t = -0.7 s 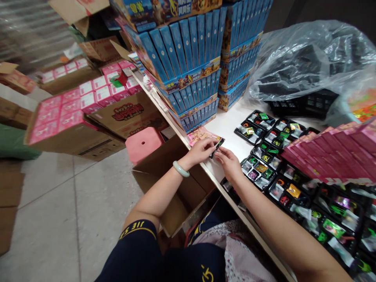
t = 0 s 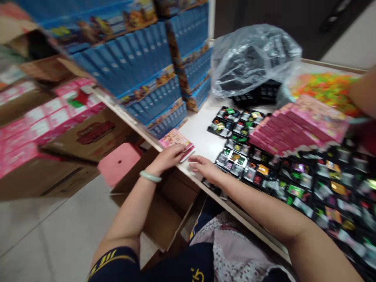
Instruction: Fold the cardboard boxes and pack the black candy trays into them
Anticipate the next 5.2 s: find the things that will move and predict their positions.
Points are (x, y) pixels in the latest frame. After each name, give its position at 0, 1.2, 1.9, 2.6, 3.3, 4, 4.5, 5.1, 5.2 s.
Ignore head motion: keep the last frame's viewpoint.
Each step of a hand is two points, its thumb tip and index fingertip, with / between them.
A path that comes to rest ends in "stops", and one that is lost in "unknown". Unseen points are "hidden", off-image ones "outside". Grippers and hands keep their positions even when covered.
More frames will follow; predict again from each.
pink cardboard candy box: (320, 119) (341, 83) (192, 129) (192, 124) (192, 126) (192, 127) (192, 128) stops
black candy tray: (221, 127) (221, 127) (217, 126) (213, 128) (209, 132) (207, 136) (207, 136) (211, 137) (211, 137)
left hand: (183, 155)/(184, 157) (333, 91)/(338, 83) (200, 140)/(203, 142) (202, 127)/(200, 129) (202, 130)/(199, 131) (202, 134)/(199, 134) (204, 134)/(201, 135) (204, 137)/(205, 137) (205, 137)/(205, 137)

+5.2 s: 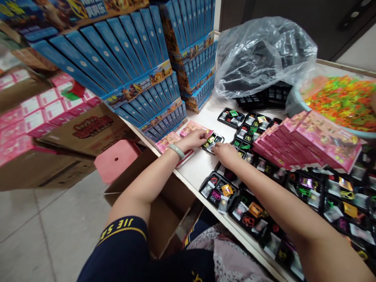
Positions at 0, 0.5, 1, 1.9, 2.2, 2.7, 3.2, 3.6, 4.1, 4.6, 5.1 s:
pink cardboard candy box: (195, 132) (196, 130) (187, 138) (168, 147) (170, 146) (171, 143) (174, 146) (174, 147) (174, 144) stops
black candy tray: (213, 143) (214, 133) (192, 151) (172, 156) (173, 156) hidden hidden hidden hidden hidden hidden
pink cardboard candy box: (329, 139) (329, 139) (329, 139) (329, 139) (329, 139) (329, 139) (329, 139) (329, 139) (325, 128) (363, 91) (208, 140)
left hand: (206, 141)/(207, 141) (210, 134)/(207, 134) (193, 147)/(190, 152) (172, 154)/(172, 156) (175, 155)/(174, 158) (181, 156)/(178, 159) (179, 155)/(178, 158) (179, 164)/(181, 161) (355, 170)/outside (353, 119)/(372, 103) (212, 156)/(216, 153)
right hand: (215, 151)/(214, 153) (220, 136)/(224, 131) (194, 145)/(202, 143) (186, 166)/(178, 156) (185, 163)/(180, 152) (185, 151)/(184, 152) (182, 156)/(185, 156) (193, 159)/(192, 148) unknown

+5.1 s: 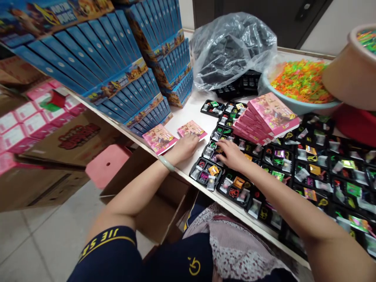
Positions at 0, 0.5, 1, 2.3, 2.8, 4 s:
pink cardboard candy box: (192, 132) (187, 131) (186, 122) (182, 126) (179, 122) (187, 128)
black candy tray: (213, 108) (210, 108) (203, 112) (198, 130) (192, 128) (198, 133)
left hand: (196, 144)/(199, 142) (193, 141)/(194, 135) (193, 129)/(191, 131) (193, 124)/(189, 126) (189, 122)/(185, 123) (195, 131)/(194, 131)
right hand: (217, 156)/(214, 145) (205, 118)/(210, 103) (202, 121)/(205, 105) (200, 141)/(195, 129) (190, 138)/(189, 127) (197, 138)/(196, 139)

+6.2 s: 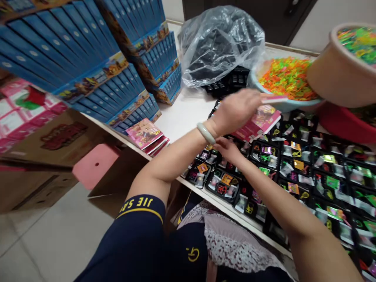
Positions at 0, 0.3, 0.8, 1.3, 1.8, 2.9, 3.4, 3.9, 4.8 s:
pink cardboard candy box: (264, 99) (180, 139) (168, 160) (172, 158) (172, 158) (174, 159) (175, 159) (178, 162) (178, 162)
left hand: (253, 106)/(255, 106) (173, 145)/(175, 142) (175, 177)/(179, 177) (181, 168)/(185, 168) (181, 167)/(184, 167) (184, 167)/(179, 167) (186, 170)/(181, 170) (189, 172)/(184, 173) (191, 171)/(187, 173)
right hand: (213, 146)/(211, 145) (200, 184)/(194, 167) (195, 186)/(188, 169) (193, 185)/(185, 168) (195, 185)/(187, 169) (190, 180)/(187, 165) (193, 178)/(189, 174) (195, 180)/(190, 176) (202, 178)/(199, 175)

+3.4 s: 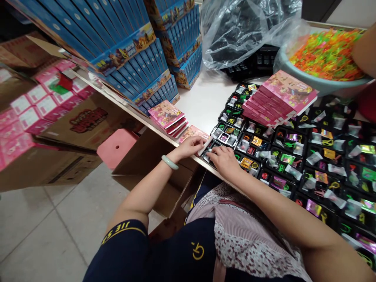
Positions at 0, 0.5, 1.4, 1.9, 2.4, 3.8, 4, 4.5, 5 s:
pink cardboard candy box: (194, 139) (197, 141) (198, 142) (199, 140) (198, 141) (201, 141) (203, 144) (203, 150) (204, 154)
left hand: (206, 148)/(200, 149) (209, 151)/(204, 152) (210, 150)/(206, 152) (210, 150)/(206, 153) (210, 150)/(205, 153) (213, 154)/(209, 157) (214, 154)/(211, 155) (213, 149)/(206, 151) (214, 155)/(208, 156)
right hand: (211, 158)/(207, 155) (214, 161)/(208, 157) (221, 159)/(217, 156) (216, 158)/(215, 155) (218, 163)/(215, 161) (215, 164)/(212, 163) (212, 159)/(210, 160) (219, 159)/(211, 157) (218, 168)/(211, 164)

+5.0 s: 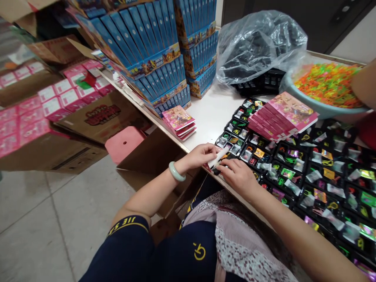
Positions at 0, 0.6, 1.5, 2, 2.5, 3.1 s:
pink cardboard candy box: (213, 155) (202, 152) (204, 153) (182, 113) (172, 110) (192, 105)
left hand: (220, 158)/(214, 159) (215, 160)/(210, 161) (217, 161)/(211, 166) (199, 133)/(199, 138) (179, 124)/(181, 124) (237, 121)/(238, 108)
right hand: (221, 172)/(215, 167) (216, 172)/(210, 167) (218, 171)/(214, 163) (197, 142)/(194, 134) (203, 155)/(200, 151) (248, 158)/(245, 155)

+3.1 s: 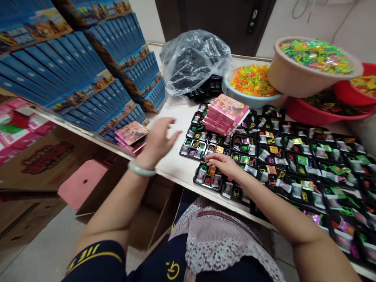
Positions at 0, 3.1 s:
right hand: (207, 163)/(204, 160) outside

